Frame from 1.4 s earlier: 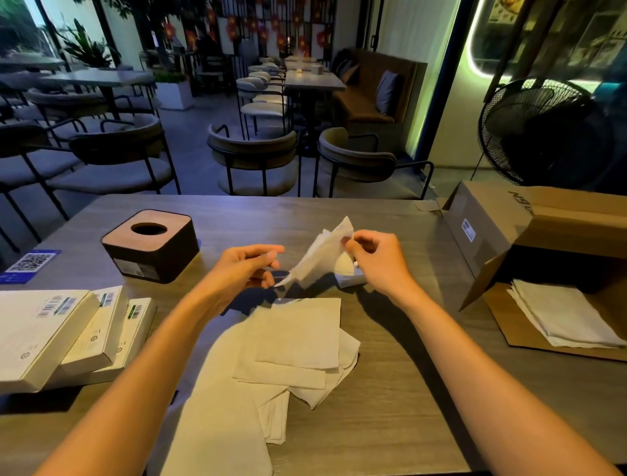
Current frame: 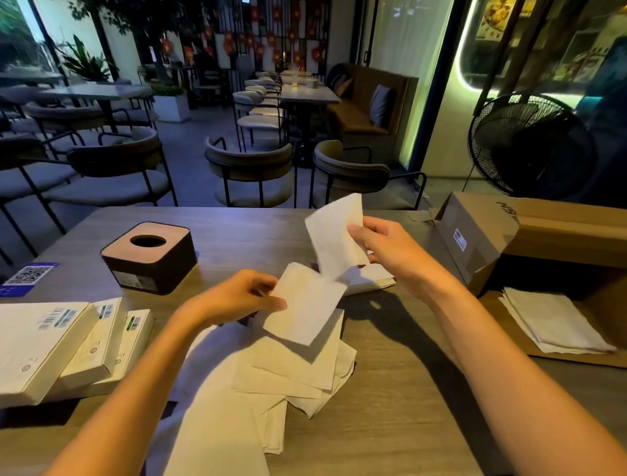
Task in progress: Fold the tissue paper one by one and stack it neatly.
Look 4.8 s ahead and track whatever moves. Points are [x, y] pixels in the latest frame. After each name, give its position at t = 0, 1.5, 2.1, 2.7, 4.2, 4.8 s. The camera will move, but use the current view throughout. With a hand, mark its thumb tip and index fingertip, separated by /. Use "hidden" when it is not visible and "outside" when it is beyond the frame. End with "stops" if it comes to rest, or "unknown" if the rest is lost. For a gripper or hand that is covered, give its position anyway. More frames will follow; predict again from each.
white tissue sheet: [336, 234] [347, 262] hidden hidden hidden hidden
white tissue sheet: [305, 302] [281, 319] [307, 263] [351, 259] hidden hidden
white tissue sheet: [302, 357] [302, 357] [302, 357] [302, 357] [345, 255] [351, 263]
left hand: [283, 301]/[294, 292] [278, 280]/[256, 284] [288, 228]/[291, 240] [343, 260]/[327, 239] [330, 254]/[332, 263] [343, 265]/[320, 238]
right hand: [349, 224]/[339, 235] [360, 252]/[365, 242] [321, 239]/[316, 242] [364, 245]/[367, 248] [363, 243]/[362, 254] [372, 250]/[378, 242]

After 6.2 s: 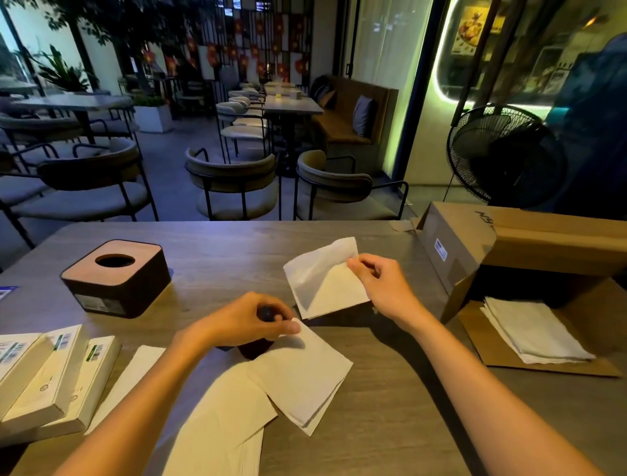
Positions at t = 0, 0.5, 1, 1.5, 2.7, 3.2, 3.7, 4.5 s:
white tissue sheet: [324, 278] [332, 260] [336, 276] [325, 280] hidden hidden hidden hidden
white tissue sheet: [304, 371] [304, 376] [304, 376] [305, 375] [336, 268] [333, 277] stops
white tissue sheet: hidden hidden hidden hidden hidden hidden [238, 395] [259, 326]
left hand: [296, 326]/[297, 318] [315, 259]/[310, 250] [318, 274]/[303, 259] [292, 348]/[279, 341] [319, 272]/[309, 258] [324, 282]/[310, 260] [266, 311]/[261, 312] [233, 371]/[222, 315]
right hand: [350, 259]/[342, 266] [352, 247]/[348, 256] [353, 263]/[359, 242] [336, 269]/[339, 254] [353, 256]/[359, 253] [351, 266]/[353, 261] [290, 300]/[295, 297] [282, 299]/[289, 299]

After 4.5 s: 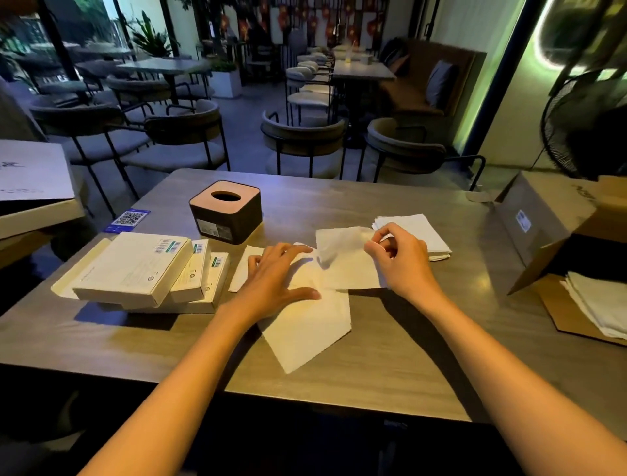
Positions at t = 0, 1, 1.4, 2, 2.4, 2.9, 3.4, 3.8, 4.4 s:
white tissue sheet: [348, 258] [423, 219] [421, 219] [438, 217] [438, 217] hidden hidden hidden hidden
white tissue sheet: [307, 329] [307, 329] [307, 329] [334, 287] [381, 227] [429, 203] [426, 218] [406, 222] [406, 222]
white tissue sheet: hidden hidden hidden hidden hidden [312, 260] [312, 260] [322, 276] [328, 250]
left hand: [320, 293]/[312, 249] [404, 224]/[387, 208] [390, 223]/[372, 212] [310, 254]/[300, 249] [333, 224]/[330, 250] [390, 220]/[387, 221] [397, 230]/[378, 204] [335, 241]/[323, 231] [330, 224]/[324, 218]
right hand: [366, 241]/[371, 242] [429, 213]/[433, 207] [422, 218]/[427, 212] [317, 286]/[332, 280] [369, 223]/[377, 229] [427, 208]/[430, 213] [428, 223]/[435, 213] [403, 222]/[407, 211] [336, 239]/[334, 234]

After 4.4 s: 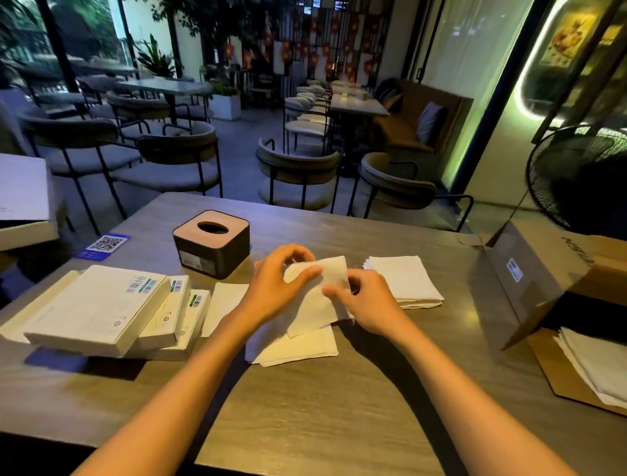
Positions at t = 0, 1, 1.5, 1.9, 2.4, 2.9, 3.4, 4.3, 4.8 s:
white tissue sheet: [316, 295] [410, 261] [410, 267] [412, 273] [416, 272] [422, 282] stops
white tissue sheet: hidden hidden hidden hidden hidden [313, 328] [309, 333] [350, 288] [372, 290]
left hand: [320, 268]/[315, 260] [387, 262]/[386, 271] [385, 271]/[376, 255] [387, 276]/[363, 252] [381, 277]/[365, 256] [319, 306]/[310, 295] [316, 284]/[315, 283] [312, 269]/[314, 271] [341, 295]/[338, 286]
right hand: [326, 283]/[324, 277] [428, 257]/[427, 255] [428, 262]/[426, 261] [432, 263]/[427, 261] [433, 267]/[431, 264] [427, 271]/[426, 270] [341, 291]/[344, 287] [380, 269]/[367, 272] [393, 286]/[387, 304]

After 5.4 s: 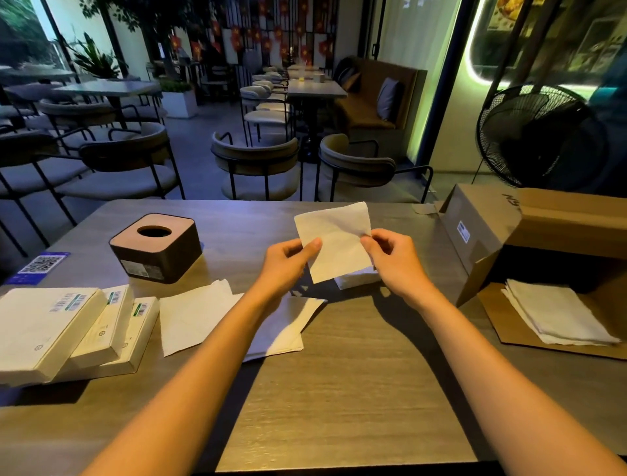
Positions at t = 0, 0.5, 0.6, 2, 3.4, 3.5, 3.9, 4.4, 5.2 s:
white tissue sheet: [336, 241] [362, 249] [362, 252] [371, 253] hidden hidden hidden hidden hidden
white tissue sheet: [284, 322] [284, 322] [284, 322] [267, 274] [355, 244] [354, 243] [348, 246] [333, 263] [333, 263]
white tissue sheet: hidden hidden hidden hidden hidden hidden hidden [244, 336] [286, 278]
left hand: [316, 241]/[320, 245] [348, 247]/[334, 238] [348, 250]/[331, 238] [252, 259]/[260, 276] [339, 256]/[324, 234] [339, 257]/[324, 234] [334, 255]/[324, 249] [256, 297]/[250, 295] [250, 296]/[247, 295]
right hand: [363, 235]/[355, 242] [383, 240]/[383, 239] [382, 245]/[384, 243] [309, 251]/[307, 252] [369, 238]/[369, 230] [367, 238]/[367, 231] [368, 241]/[371, 232] [256, 311]/[275, 305] [315, 257]/[312, 253]

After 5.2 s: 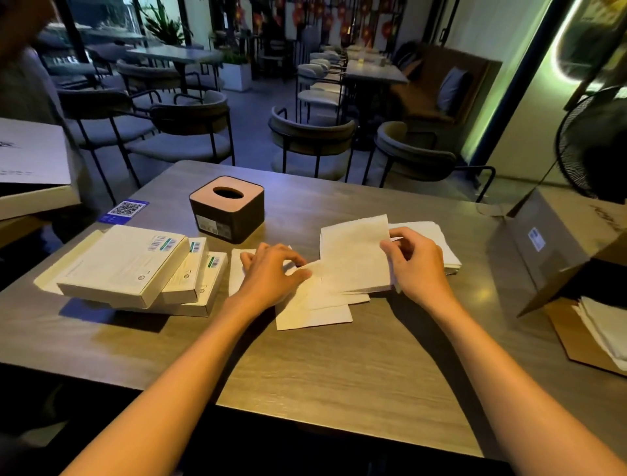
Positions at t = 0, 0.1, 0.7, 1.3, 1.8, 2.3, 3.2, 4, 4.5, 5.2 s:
white tissue sheet: [355, 254] [357, 249] [404, 237] [428, 233] [420, 242] [429, 237] hidden hidden hidden hidden
white tissue sheet: hidden hidden [353, 283] [353, 283] [353, 283] [346, 276] [422, 232] [433, 240] hidden hidden
white tissue sheet: hidden hidden hidden hidden hidden hidden [347, 281] [334, 279] [381, 228] [418, 230]
left hand: [312, 267]/[308, 266] [318, 254]/[314, 254] [347, 247]/[325, 228] [405, 224]/[400, 227] [401, 229]/[388, 218] [348, 245]/[340, 249] [400, 228]/[391, 215] [346, 254]/[337, 257] [364, 232]/[355, 214] [410, 218]/[409, 206]
right hand: [383, 239]/[379, 235] [386, 234]/[382, 231] [435, 225]/[426, 223] [449, 217]/[444, 216] [433, 238]/[441, 222] [376, 250]/[383, 234] [442, 226]/[439, 227] [366, 247]/[372, 233] [403, 222]/[396, 229] [437, 229]/[440, 211]

